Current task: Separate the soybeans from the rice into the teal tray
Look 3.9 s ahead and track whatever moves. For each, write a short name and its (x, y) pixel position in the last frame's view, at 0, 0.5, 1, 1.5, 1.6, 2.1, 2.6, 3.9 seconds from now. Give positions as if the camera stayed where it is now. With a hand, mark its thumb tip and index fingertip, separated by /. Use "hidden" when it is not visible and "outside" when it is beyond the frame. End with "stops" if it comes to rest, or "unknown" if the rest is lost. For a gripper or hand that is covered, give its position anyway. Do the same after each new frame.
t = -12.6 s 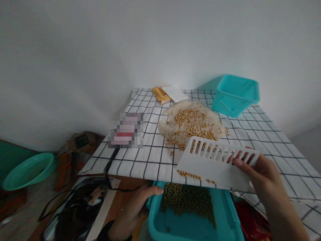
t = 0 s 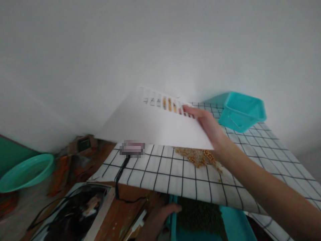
white slotted plastic scraper: hidden (274, 180) (255, 175) (251, 166) (247, 165) (242, 166) (243, 171) (245, 171)
teal tray with soybeans: (208, 224) (213, 231) (208, 231) (209, 232) (209, 232) (209, 232) (213, 235) (217, 238)
left hand: (179, 211)/(177, 208) (179, 199)/(180, 203) (177, 200)/(175, 198) (176, 202)/(176, 202) (177, 202)/(177, 202) (176, 201)/(176, 194) (179, 202)/(178, 191) (181, 205)/(183, 202)

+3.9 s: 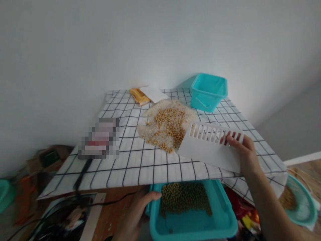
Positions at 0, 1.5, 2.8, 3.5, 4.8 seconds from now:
white slotted plastic scraper: (212, 147) (203, 143) (201, 141) (199, 145) (195, 151)
teal tray with soybeans: (191, 209) (189, 209) hidden (185, 206) (179, 205)
right hand: (226, 137)/(226, 140) (219, 140)/(216, 142) (215, 138)/(212, 140) (214, 142)/(210, 144) (210, 149)/(205, 154)

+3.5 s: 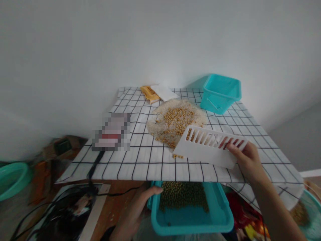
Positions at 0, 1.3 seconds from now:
white slotted plastic scraper: (209, 147) (204, 153)
left hand: (159, 188)/(162, 182) (154, 186)/(154, 187)
right hand: (225, 145)/(220, 147) (220, 152)/(215, 157)

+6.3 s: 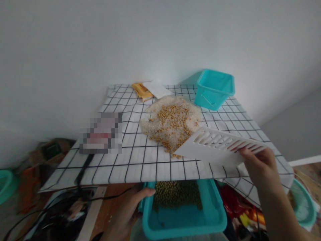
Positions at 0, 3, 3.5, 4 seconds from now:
white slotted plastic scraper: (218, 148) (206, 149) (205, 151) (208, 166)
left hand: (153, 187)/(152, 189) (158, 188)/(156, 197) unknown
right hand: (238, 149)/(231, 150) (223, 149)/(220, 155) (222, 151)/(219, 155) (227, 162)/(220, 166)

